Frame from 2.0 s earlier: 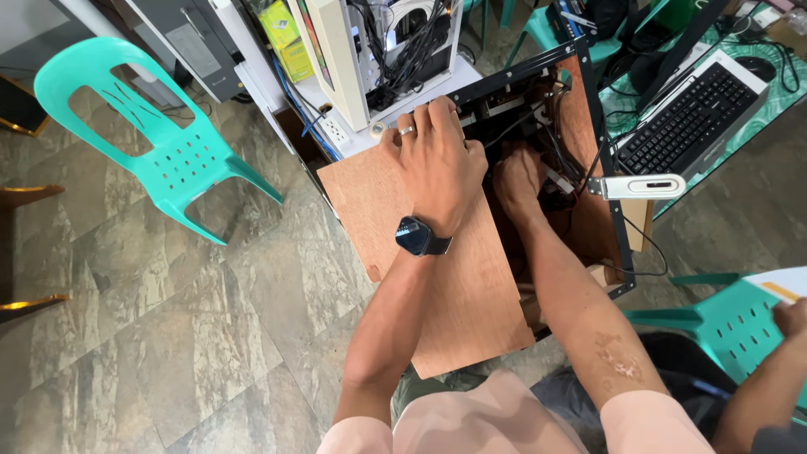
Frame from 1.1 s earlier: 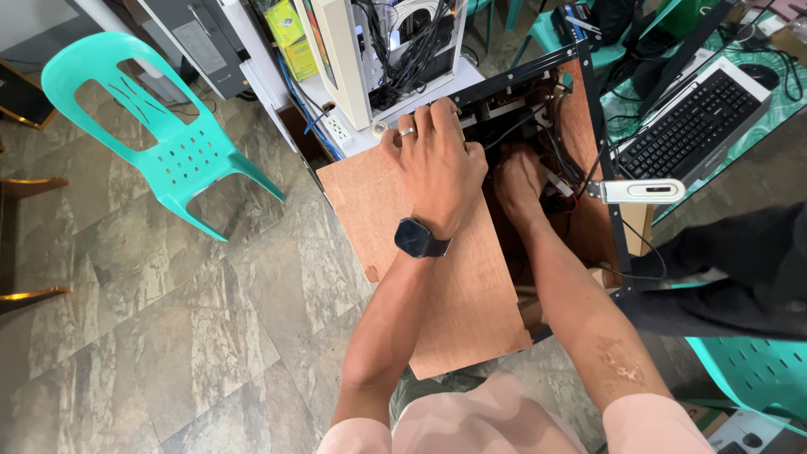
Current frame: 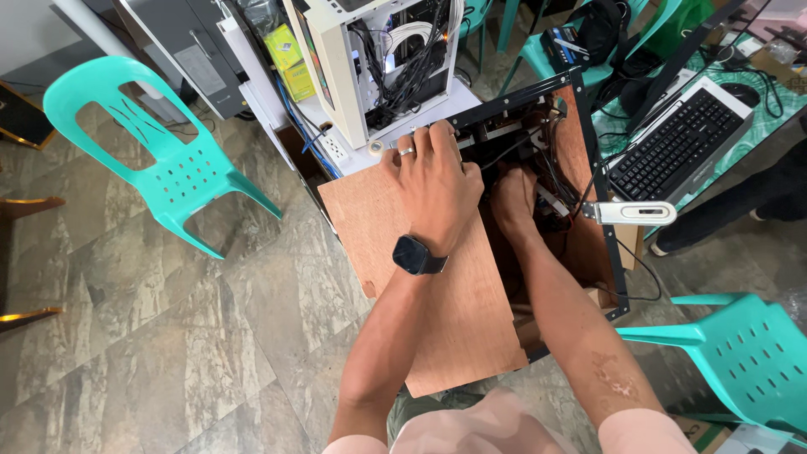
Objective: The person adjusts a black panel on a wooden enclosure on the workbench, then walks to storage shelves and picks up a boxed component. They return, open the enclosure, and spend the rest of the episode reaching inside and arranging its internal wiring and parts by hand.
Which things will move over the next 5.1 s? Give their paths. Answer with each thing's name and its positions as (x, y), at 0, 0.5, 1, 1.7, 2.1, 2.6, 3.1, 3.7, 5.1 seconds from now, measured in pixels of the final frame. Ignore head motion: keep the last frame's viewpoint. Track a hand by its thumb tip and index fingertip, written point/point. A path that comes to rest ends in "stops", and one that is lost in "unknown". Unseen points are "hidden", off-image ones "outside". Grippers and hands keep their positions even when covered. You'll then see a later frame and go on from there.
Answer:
plywood panel: (422, 275) (421, 276) (418, 283) (425, 274) (429, 270) (434, 272) (431, 269) (426, 257) (416, 227)
black-edged wooden enclosure: (509, 228) (509, 228) (509, 228) (509, 228) (509, 228) (509, 228) (509, 228) (525, 203) (506, 184)
left hand: (458, 166)/(447, 132) (460, 168)/(447, 135) (449, 173)/(434, 140) (456, 164)/(440, 129) (458, 160)/(443, 122) (458, 159)/(444, 124) (460, 160)/(449, 120) (466, 155)/(450, 120) (462, 134)/(446, 105)
right hand: (505, 172)/(500, 171) (494, 186)/(494, 169) (468, 207)/(463, 207) (493, 187)/(501, 194) (560, 175)/(561, 177) (528, 183)/(523, 185) (512, 177)/(508, 177) (512, 183)/(511, 179) (500, 144)/(505, 149)

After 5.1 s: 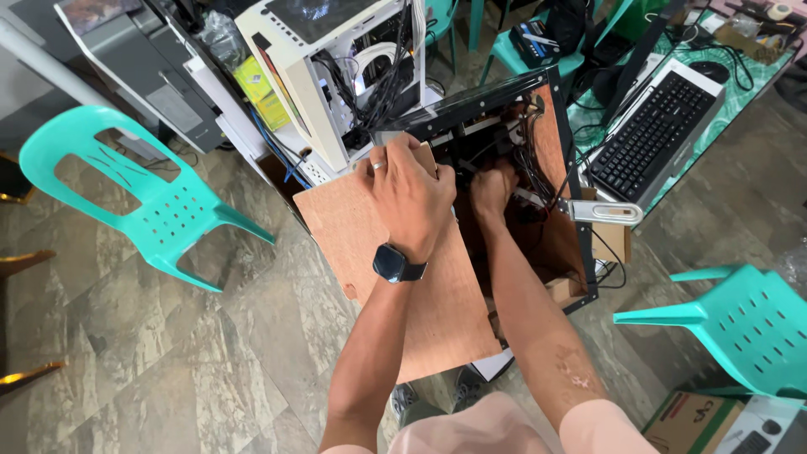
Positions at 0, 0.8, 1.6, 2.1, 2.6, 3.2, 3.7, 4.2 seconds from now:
plywood panel: (398, 265) (397, 266) (396, 256) (395, 247) (392, 239) (388, 232) (387, 238) (386, 245)
left hand: (434, 168)/(414, 144) (433, 168)/(413, 147) (436, 151)/(421, 133) (446, 147)/(426, 126) (444, 142)/(426, 126) (436, 140)/(413, 115) (429, 139)/(402, 112) (436, 154)/(410, 131)
right hand: (478, 160)/(483, 164) (484, 162)/(487, 161) (486, 150)/(488, 153) (501, 158)/(502, 156) (509, 189)/(513, 186) (493, 266)/(491, 265) (456, 170)/(454, 155) (467, 133)/(455, 128)

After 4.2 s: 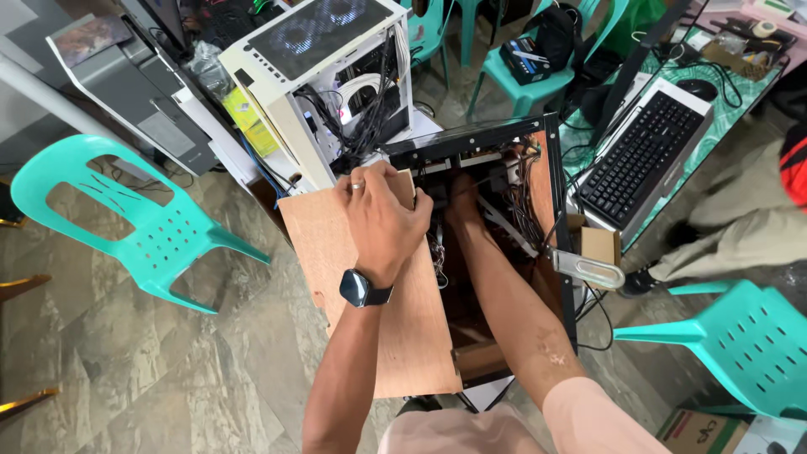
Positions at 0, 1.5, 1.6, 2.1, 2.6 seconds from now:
left hand: (419, 193)/(391, 172) (401, 186)/(377, 167) stops
right hand: (455, 161)/(444, 156) (483, 209)/(456, 206) (483, 208)/(459, 202) (429, 240)/(425, 245) (444, 249)/(443, 238)

